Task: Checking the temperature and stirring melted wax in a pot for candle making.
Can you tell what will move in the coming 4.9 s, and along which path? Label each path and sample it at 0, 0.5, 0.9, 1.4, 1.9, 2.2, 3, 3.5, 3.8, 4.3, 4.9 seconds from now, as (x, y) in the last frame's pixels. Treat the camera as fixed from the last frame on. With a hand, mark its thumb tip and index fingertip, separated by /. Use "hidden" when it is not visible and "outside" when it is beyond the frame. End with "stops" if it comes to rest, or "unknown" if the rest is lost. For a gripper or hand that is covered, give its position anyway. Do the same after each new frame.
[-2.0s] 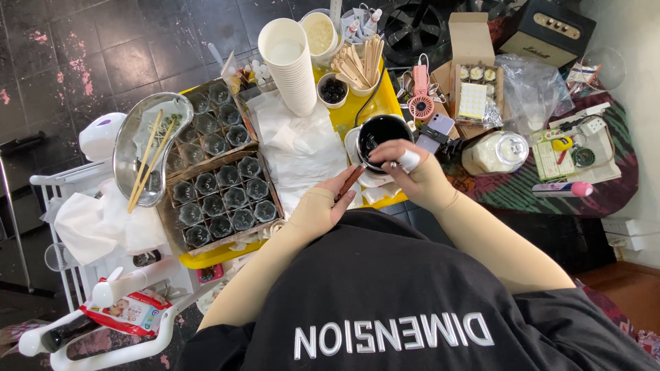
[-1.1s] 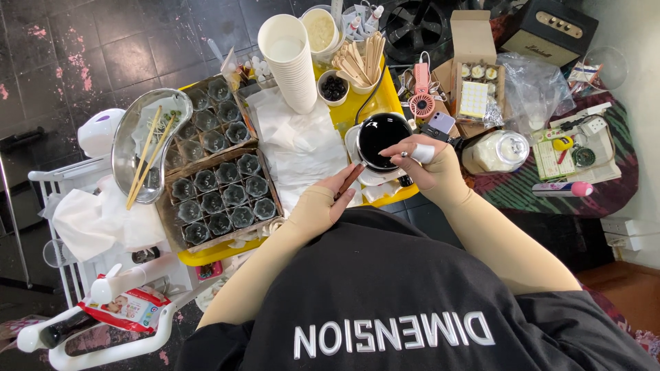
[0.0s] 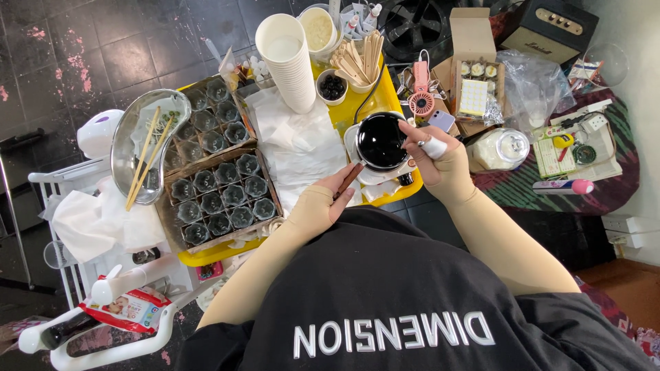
thin metal stirring rod: (415, 142) (421, 129) (429, 125) (425, 128) (446, 119) (433, 119) (446, 120) (440, 119) (426, 131) (450, 126) (435, 129)
right hand: (408, 146)/(400, 128) (440, 128)/(425, 122) (451, 122)/(442, 124) (472, 112)/(461, 113) (493, 113)/(483, 112) (449, 112)/(441, 111) (500, 102)/(489, 101) (452, 114)/(445, 113) (454, 111)/(445, 113) (498, 113)/(488, 111) (454, 132)/(448, 130)

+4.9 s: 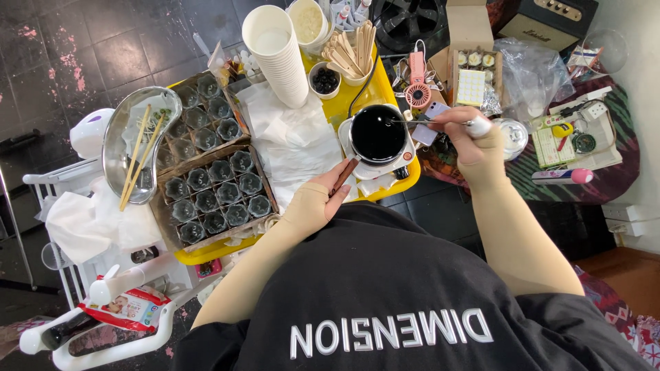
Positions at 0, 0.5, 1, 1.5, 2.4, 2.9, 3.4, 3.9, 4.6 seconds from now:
small metal pot with wooden handle: (378, 134) (378, 134) (378, 134) (378, 134) (374, 134) (334, 135) (301, 155) (299, 159) (294, 161)
thin metal stirring rod: (429, 122) (423, 126) (441, 121) (434, 129) (431, 129) (391, 131) (335, 153) (319, 172) (301, 179)
left hand: (348, 188)/(347, 159) (349, 188)/(349, 158) (349, 188)/(349, 158) (350, 187)/(348, 158) (348, 181)/(346, 192) (317, 187)/(322, 197) (294, 205)/(297, 211) (293, 206)/(296, 207) (297, 187)/(297, 175)
right hand: (448, 124)/(442, 122) (461, 109)/(451, 106) (491, 112)/(482, 108) (466, 120)/(458, 118) (460, 126)/(453, 123) (421, 125)/(415, 123) (351, 150)/(347, 149) (325, 176)/(318, 175) (305, 187)/(303, 177)

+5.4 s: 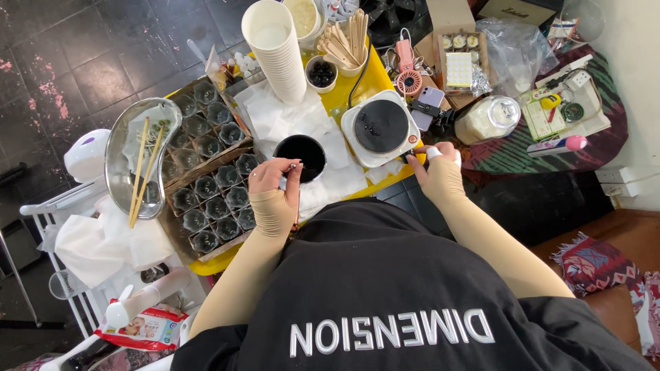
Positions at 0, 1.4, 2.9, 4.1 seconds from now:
thin metal stirring rod: (292, 167) (291, 168) (299, 176) (294, 151)
left hand: (299, 166)/(294, 163) (299, 167)/(295, 165) (308, 179)/(286, 172) (297, 196)/(305, 202)
right hand: (411, 160)/(420, 151) (396, 165)/(413, 158) (307, 192)/(290, 171) (305, 148)/(298, 151)

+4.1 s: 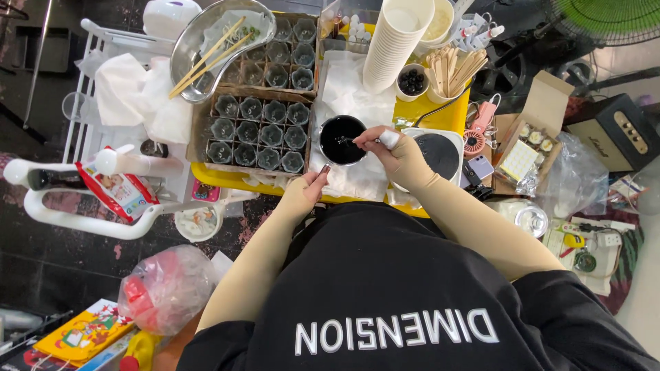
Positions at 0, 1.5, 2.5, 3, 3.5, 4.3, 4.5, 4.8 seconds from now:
small metal pot with wooden handle: (342, 140) (252, 125) (265, 123) stops
thin metal stirring rod: (357, 141) (301, 131) (292, 133) (294, 132) stops
left hand: (324, 177)/(326, 186) (233, 166)/(240, 174) (246, 164)/(251, 168) stops
right hand: (367, 146)/(360, 144) (318, 130)/(311, 129) (295, 135)/(287, 133) (297, 133)/(288, 131) (296, 130)/(290, 129) (302, 130)/(295, 128) stops

